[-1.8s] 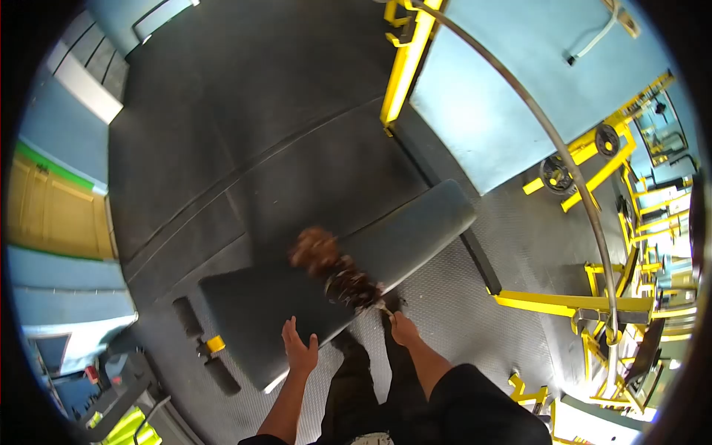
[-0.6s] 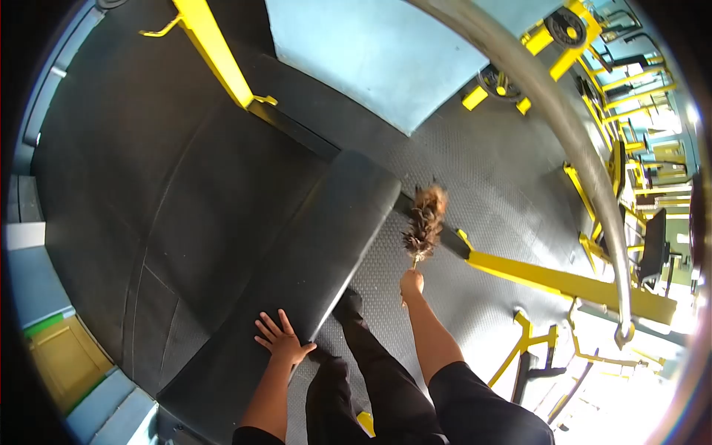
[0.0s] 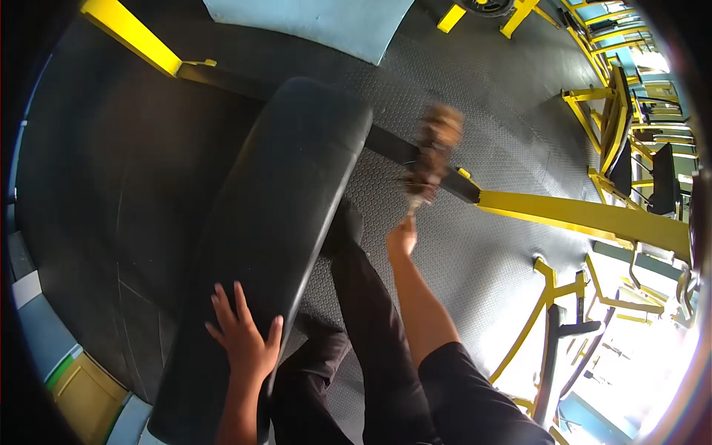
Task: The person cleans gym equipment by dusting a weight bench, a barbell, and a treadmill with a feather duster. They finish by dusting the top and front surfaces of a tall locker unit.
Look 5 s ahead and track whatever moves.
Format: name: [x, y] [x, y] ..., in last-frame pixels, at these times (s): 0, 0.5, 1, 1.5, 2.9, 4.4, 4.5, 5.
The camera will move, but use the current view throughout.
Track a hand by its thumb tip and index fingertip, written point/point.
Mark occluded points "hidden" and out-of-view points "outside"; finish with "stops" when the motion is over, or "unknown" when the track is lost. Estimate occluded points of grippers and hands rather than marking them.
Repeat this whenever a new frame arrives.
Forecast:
brown feather duster: [431, 164] [460, 166] [416, 136] [252, 65] [331, 174] outside outside outside
left hand: [280, 324]/[233, 286] [285, 109]/[266, 96] [284, 112]/[264, 96] [282, 116]/[262, 103] outside/[265, 444] outside outside outside
right hand: [400, 223]/[404, 213] [491, 208]/[483, 193] [454, 170]/[444, 160] [284, 73]/[276, 73] [361, 271]/[364, 267] outside outside outside

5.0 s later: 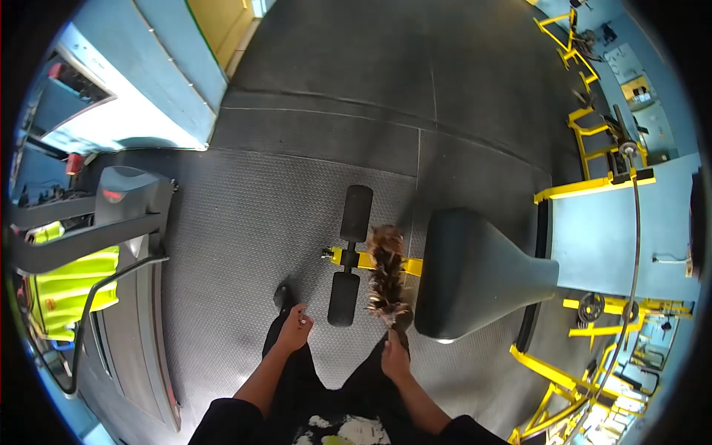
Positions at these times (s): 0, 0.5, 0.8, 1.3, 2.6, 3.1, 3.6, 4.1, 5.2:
brown feather duster: [386, 278] [403, 283] [396, 291] [382, 274] [323, 266] [356, 347] [389, 295] [387, 214] [413, 241]
left hand: [313, 324]/[305, 309] [311, 296]/[307, 278] [309, 297]/[305, 278] [300, 299]/[292, 281] [271, 297]/[268, 286] [314, 307]/[314, 294] [349, 313]/[346, 293] [349, 268]/[348, 256] [347, 227]/[364, 211]
right hand: [386, 344]/[392, 333] [388, 337]/[397, 328] [390, 343]/[398, 331] [372, 345]/[379, 333] [376, 287]/[364, 277] [412, 375]/[405, 365] [403, 358]/[402, 344] [391, 291]/[393, 274] [409, 262]/[411, 265]

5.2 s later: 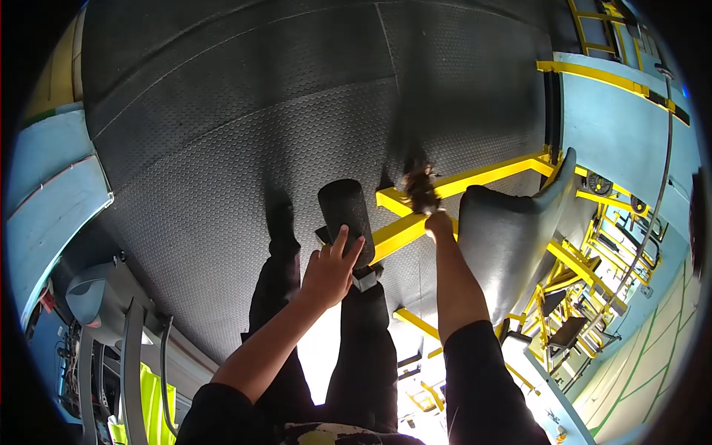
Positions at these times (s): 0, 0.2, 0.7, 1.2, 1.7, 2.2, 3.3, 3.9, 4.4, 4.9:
brown feather duster: [423, 191] [414, 197] [410, 277] [426, 287] [450, 250] [488, 222] [487, 209] [442, 257] [427, 322] [424, 303]
left hand: [347, 272]/[361, 239] [347, 273]/[363, 240] [380, 270]/[390, 248] [513, 322]/[514, 319] [511, 308]/[512, 306] [507, 306]/[512, 309] [508, 308]/[514, 309] [511, 307]/[514, 308] [449, 356]/[457, 344] [316, 395]/[325, 368]
right hand: [427, 226]/[430, 226] [427, 232]/[429, 232] [394, 357]/[397, 341] [404, 312]/[410, 300] [420, 272]/[420, 261] [471, 236]/[471, 226] [460, 248]/[463, 236] [424, 303]/[424, 296] [394, 363]/[398, 352] [381, 371]/[392, 353]

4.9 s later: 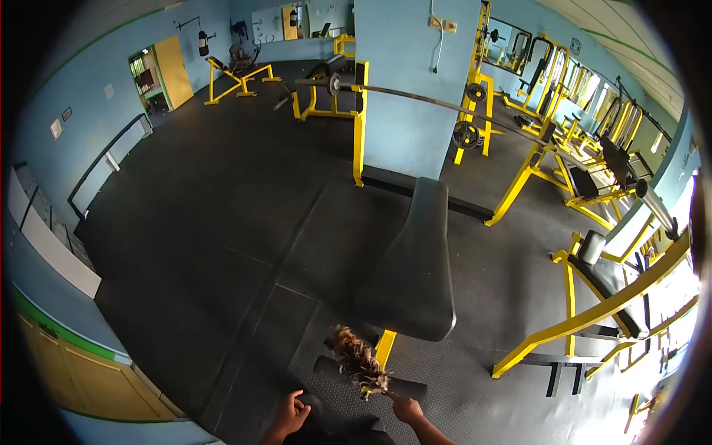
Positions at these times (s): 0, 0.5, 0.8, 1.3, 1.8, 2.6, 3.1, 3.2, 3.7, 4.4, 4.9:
brown feather duster: [359, 360] [293, 329] [295, 296] [370, 274] [401, 209] [385, 260] [354, 181] [353, 149] [392, 96] [359, 115] [349, 91]
left hand: [309, 408]/[300, 393] [223, 359]/[222, 354] [218, 312]/[218, 307] [301, 247]/[301, 252] [325, 236]/[324, 238] [316, 224]/[317, 226] [305, 197]/[306, 197] [306, 183]/[307, 183] [330, 116]/[332, 115] [330, 84]/[330, 80] [324, 74]/[326, 71]
right hand: [395, 405]/[389, 392] [309, 363]/[309, 356] [305, 336]/[306, 325] [369, 268]/[375, 270] [400, 215]/[403, 216] [385, 268]/[388, 273] [356, 193]/[359, 193] [353, 165]/[357, 165] [378, 126]/[382, 121] [359, 138]/[362, 132] [345, 109]/[350, 104]

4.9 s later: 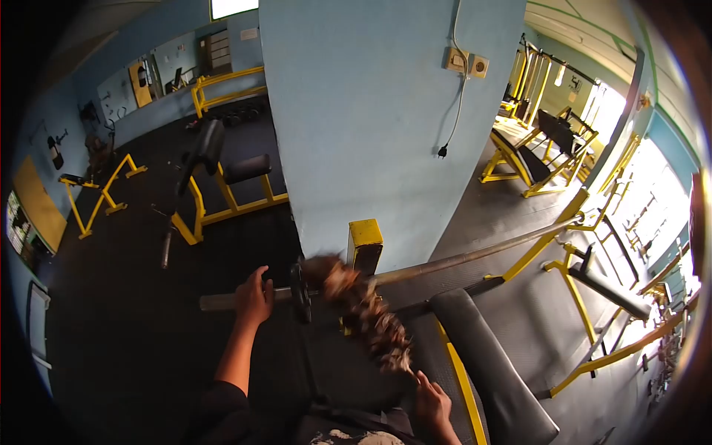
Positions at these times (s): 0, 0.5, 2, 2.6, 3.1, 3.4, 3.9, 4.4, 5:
brown feather duster: [363, 313] [341, 318] [364, 285] [279, 293] [256, 364] [260, 341] [300, 332] [311, 365] [324, 373]
left hand: [269, 282]/[266, 270] [268, 282]/[265, 272] [272, 282]/[270, 273] [207, 290]/[203, 280] [181, 289]/[196, 287] [203, 293]/[215, 291] [214, 296]/[217, 293] stops
right hand: [421, 395]/[420, 378] [374, 408]/[374, 395] [395, 382]/[394, 378] [313, 383]/[311, 366] [302, 418]/[303, 411] [288, 416]/[292, 411] [307, 434]/[309, 430] [310, 440]/[315, 437] outside

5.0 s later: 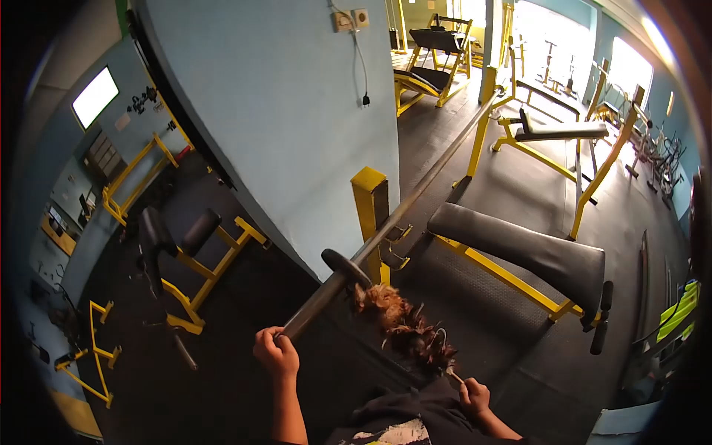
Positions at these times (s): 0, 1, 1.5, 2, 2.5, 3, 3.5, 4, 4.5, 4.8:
brown feather duster: [408, 328] [393, 312] [416, 298] [402, 236] [394, 255] [409, 286] [395, 295] [396, 280] [426, 283] [419, 267]
left hand: [279, 336]/[280, 333] [367, 275]/[349, 263] [375, 260]/[366, 259] [396, 168]/[389, 175] [387, 170]/[384, 174] [384, 171]/[380, 175] [389, 169]/[382, 173] [397, 242]/[395, 230] [353, 362]/[351, 354] [365, 377]/[365, 365]
right hand: [462, 387]/[466, 388] [449, 342]/[452, 347] [463, 335]/[463, 341] [454, 290]/[446, 287] [426, 286]/[422, 290] [426, 310]/[424, 315] [418, 313]/[417, 317] [441, 327]/[439, 325] [478, 359]/[480, 357] [491, 350]/[495, 348]

